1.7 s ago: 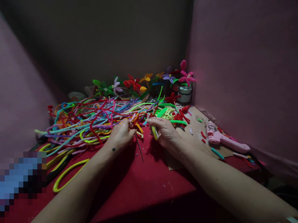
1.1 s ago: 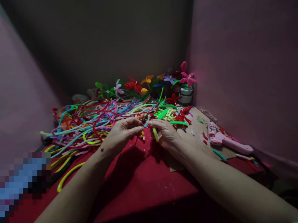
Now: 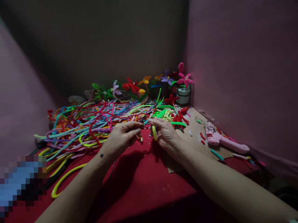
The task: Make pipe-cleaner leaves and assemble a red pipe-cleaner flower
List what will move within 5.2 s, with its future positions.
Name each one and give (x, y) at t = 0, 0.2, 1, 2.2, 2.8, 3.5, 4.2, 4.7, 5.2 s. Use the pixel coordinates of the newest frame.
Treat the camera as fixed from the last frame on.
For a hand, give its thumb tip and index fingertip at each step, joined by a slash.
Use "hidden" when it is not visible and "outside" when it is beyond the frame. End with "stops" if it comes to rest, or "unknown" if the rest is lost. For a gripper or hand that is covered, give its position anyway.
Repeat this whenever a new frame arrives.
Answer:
yellow-green floral tape roll: (154, 133) (154, 133) (152, 137) (151, 137) (151, 136) (149, 136) (154, 137) stops
left hand: (143, 131)/(144, 127) (145, 131)/(145, 128) (145, 131)/(146, 131) (146, 129)/(145, 131) (144, 128)/(142, 133) (145, 128)/(144, 134) (141, 129)/(138, 134) (141, 132)/(141, 136) (145, 132)/(144, 136)
right hand: (149, 121)/(153, 121) (149, 120)/(152, 120) (146, 125)/(148, 123) (146, 124)/(147, 122) (145, 126)/(146, 123) (145, 126)/(145, 123) (143, 128)/(143, 125) (143, 129)/(144, 130) (143, 128)/(146, 126)

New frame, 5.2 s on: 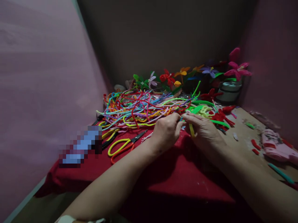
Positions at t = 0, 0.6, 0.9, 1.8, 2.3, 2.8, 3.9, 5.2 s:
left hand: (184, 121)/(182, 126) (184, 118)/(181, 123) (186, 120)/(182, 127) (182, 119)/(181, 123) (185, 122)/(186, 127) (187, 119)/(185, 124) (185, 120)/(184, 122) (176, 124)/(177, 125)

